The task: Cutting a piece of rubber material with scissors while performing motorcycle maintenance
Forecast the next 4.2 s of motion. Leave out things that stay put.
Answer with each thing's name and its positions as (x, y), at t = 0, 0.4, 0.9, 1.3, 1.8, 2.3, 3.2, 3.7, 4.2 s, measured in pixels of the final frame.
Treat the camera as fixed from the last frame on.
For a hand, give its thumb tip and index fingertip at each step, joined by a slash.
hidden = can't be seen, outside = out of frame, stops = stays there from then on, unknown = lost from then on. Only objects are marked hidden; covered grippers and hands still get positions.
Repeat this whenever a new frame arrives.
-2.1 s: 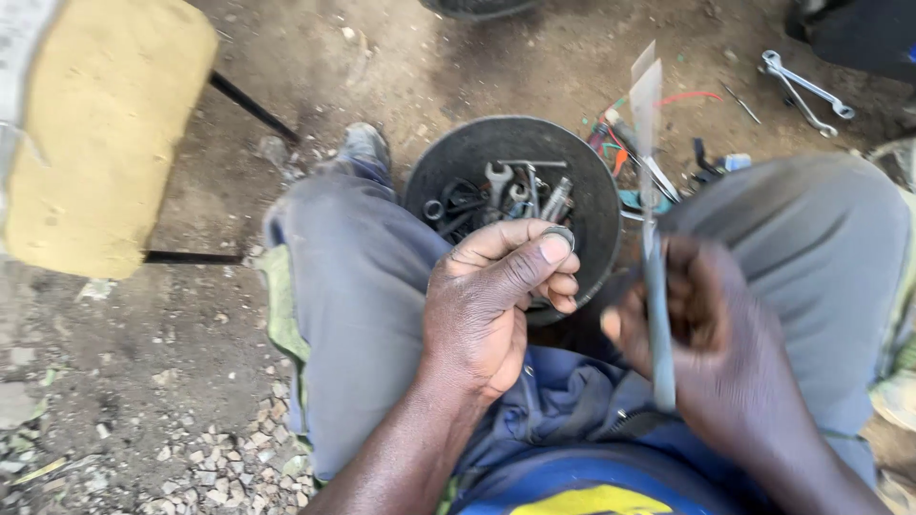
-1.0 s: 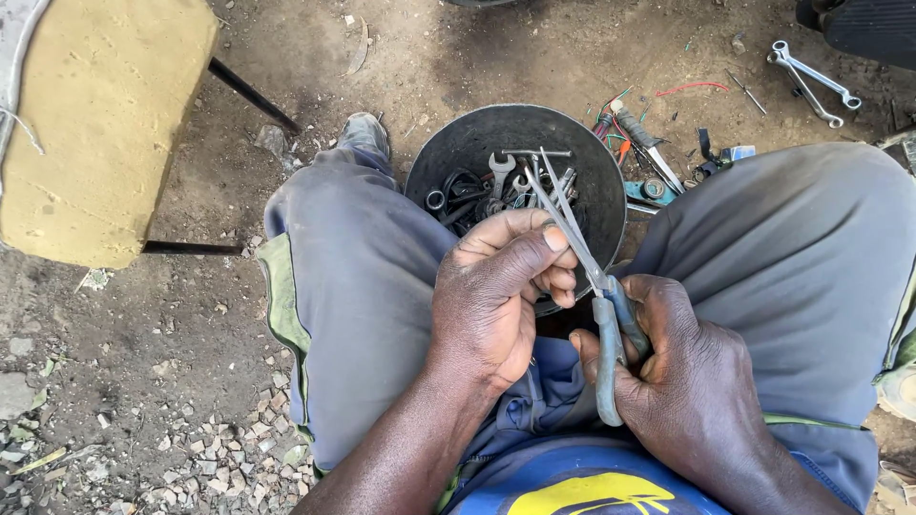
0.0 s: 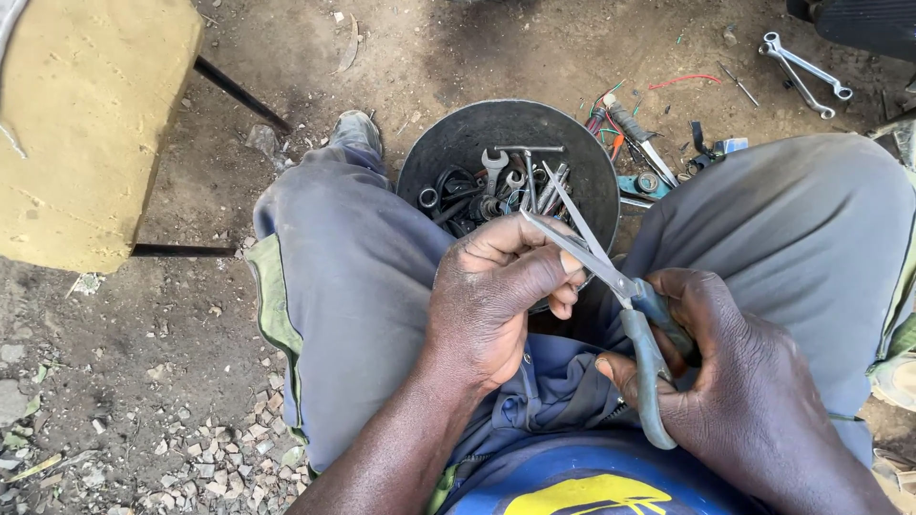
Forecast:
scissors with grey-blue handles: (624, 290) (615, 294) (669, 271) (640, 311) (638, 317) (656, 315) (735, 264) (626, 295) (613, 285)
small round dark rubber piece: (572, 255) (570, 260) (577, 257) (586, 282) (589, 286) (592, 289) (587, 272) (573, 245) (562, 237)
left hand: (570, 255)/(569, 262) (568, 268)/(567, 269) (582, 268)/(575, 265) (594, 293)/(590, 286) (591, 294)/(585, 289) (593, 308)/(583, 303) (587, 282)/(583, 279) (565, 253)/(571, 240) (563, 243)/(572, 237)
right hand: (604, 373)/(656, 294) (595, 376)/(645, 303) (624, 364)/(651, 299) (631, 387)/(673, 303) (626, 393)/(669, 318) (647, 393)/(687, 304) (679, 347)/(687, 303) (610, 363)/(672, 291) (595, 345)/(650, 292)

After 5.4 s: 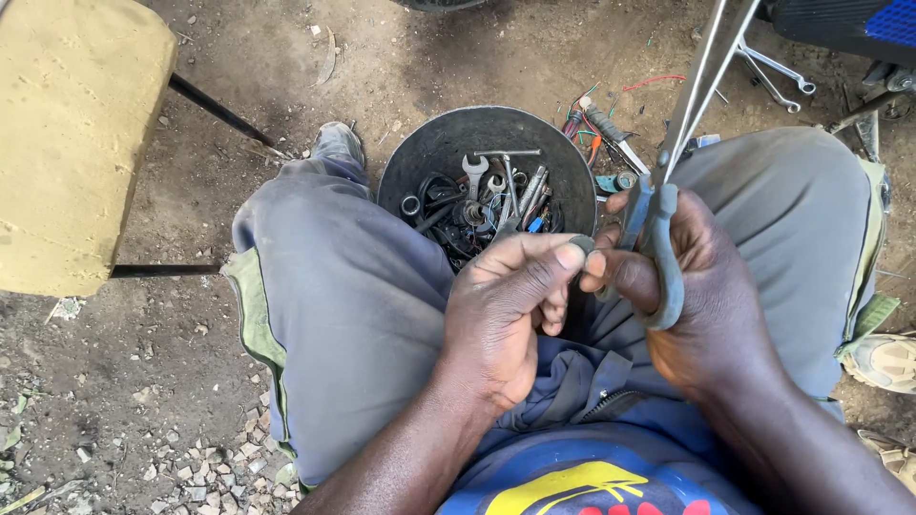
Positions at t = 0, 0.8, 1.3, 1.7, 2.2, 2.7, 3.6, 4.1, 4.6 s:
scissors with grey-blue handles: (663, 175) (588, 219) (600, 240) (566, 278) (564, 277) (664, 232) (638, 260) (683, 178) (671, 167)
small round dark rubber piece: (580, 246) (578, 288) (513, 225) (515, 228) (522, 234) (557, 245) (571, 250) (570, 249) (587, 257)
left hand: (567, 250)/(577, 250) (587, 302)/(582, 298) (514, 236)/(517, 226) (515, 235)/(515, 238) (524, 239)/(521, 239) (553, 251)/(549, 252) (570, 256)/(562, 265) (569, 258)/(565, 254) (585, 277)/(575, 236)
right hand: (593, 266)/(612, 209) (587, 300)/(581, 246) (587, 326)/(602, 262) (553, 350)/(596, 282) (550, 349)/(590, 286) (578, 290)/(629, 201) (565, 287)/(623, 209) (586, 267)/(623, 200) (608, 254)/(618, 208)

